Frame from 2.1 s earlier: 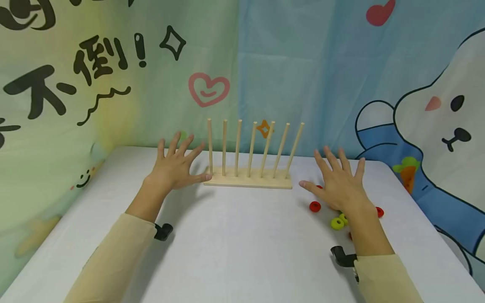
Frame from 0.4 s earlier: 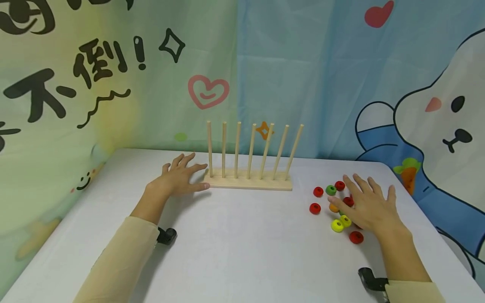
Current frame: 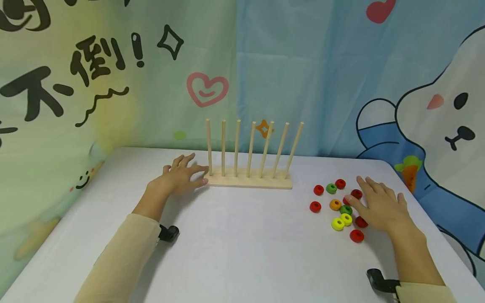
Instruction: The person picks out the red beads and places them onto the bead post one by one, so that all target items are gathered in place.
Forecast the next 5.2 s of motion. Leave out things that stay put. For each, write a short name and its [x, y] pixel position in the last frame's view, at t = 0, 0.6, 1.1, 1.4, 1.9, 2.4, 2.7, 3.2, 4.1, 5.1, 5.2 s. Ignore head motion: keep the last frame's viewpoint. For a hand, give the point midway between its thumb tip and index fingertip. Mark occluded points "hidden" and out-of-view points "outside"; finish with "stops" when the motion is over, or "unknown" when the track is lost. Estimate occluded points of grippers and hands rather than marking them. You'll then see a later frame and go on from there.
red bead: [379, 213] [379, 213] [379, 213] [376, 210] [375, 212] [367, 210] [365, 203] [361, 194] [330, 179] [299, 168] [297, 167]
right hand: [354, 188] [375, 195] [374, 203] [374, 209] [374, 210] [366, 209] [363, 203] [357, 191] [328, 177] [301, 168] [299, 168]

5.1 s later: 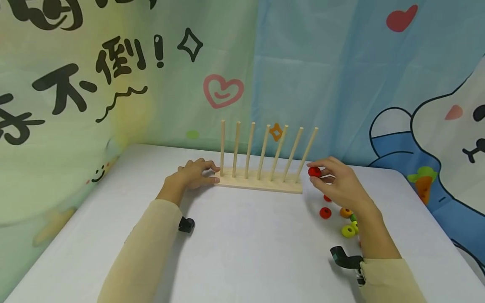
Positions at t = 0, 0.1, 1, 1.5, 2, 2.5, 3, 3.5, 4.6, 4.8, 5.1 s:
red bead: [314, 172] [312, 171] [286, 168] [270, 162] [254, 158] [238, 149] [232, 138] [226, 126] [222, 173] stops
right hand: [314, 173] [311, 172] [284, 169] [269, 163] [252, 158] [237, 150] [232, 138] [227, 126] [223, 121] [224, 129] [228, 139]

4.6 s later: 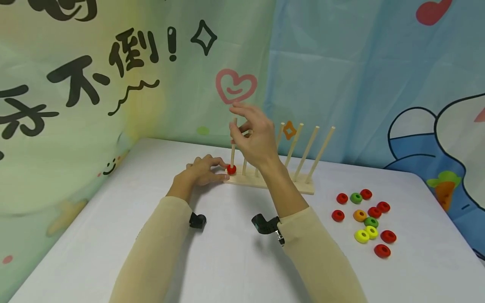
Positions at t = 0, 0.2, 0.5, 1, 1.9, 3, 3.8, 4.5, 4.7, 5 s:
right hand: [237, 119] [237, 126] [241, 137] [249, 149] [272, 164] [298, 175] [324, 190] [336, 201] [337, 205] [339, 209]

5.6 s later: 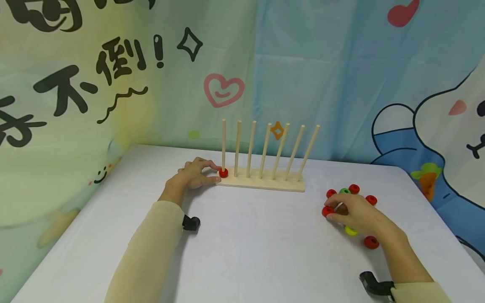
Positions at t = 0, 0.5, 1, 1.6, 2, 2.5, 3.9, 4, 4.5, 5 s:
red bead: [327, 211] [329, 207] [327, 200] [322, 196] [321, 195] [320, 195] [291, 183] [290, 183] [282, 181] [277, 181]
right hand: [330, 211] [329, 206] [326, 201] [320, 197] [320, 198] [320, 197] [292, 184] [290, 184] [283, 183] [279, 183]

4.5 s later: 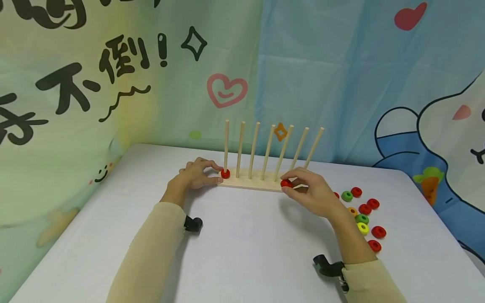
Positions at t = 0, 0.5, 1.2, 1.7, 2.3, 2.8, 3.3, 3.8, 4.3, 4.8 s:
red bead: [286, 183] [282, 183] [269, 179] [263, 173] [259, 163] [251, 161] [246, 156] [238, 151] [232, 141] [231, 127]
right hand: [286, 185] [282, 185] [270, 181] [264, 176] [259, 164] [251, 163] [246, 158] [238, 152] [233, 142] [231, 128]

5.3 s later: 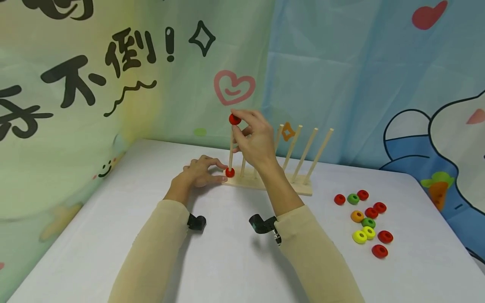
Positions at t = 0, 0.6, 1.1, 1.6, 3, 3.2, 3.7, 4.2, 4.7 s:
red bead: [235, 119] [230, 168] stops
right hand: [237, 120] [238, 123] [248, 133] [259, 143] [298, 172] [304, 174] [319, 182] [332, 189] [347, 197]

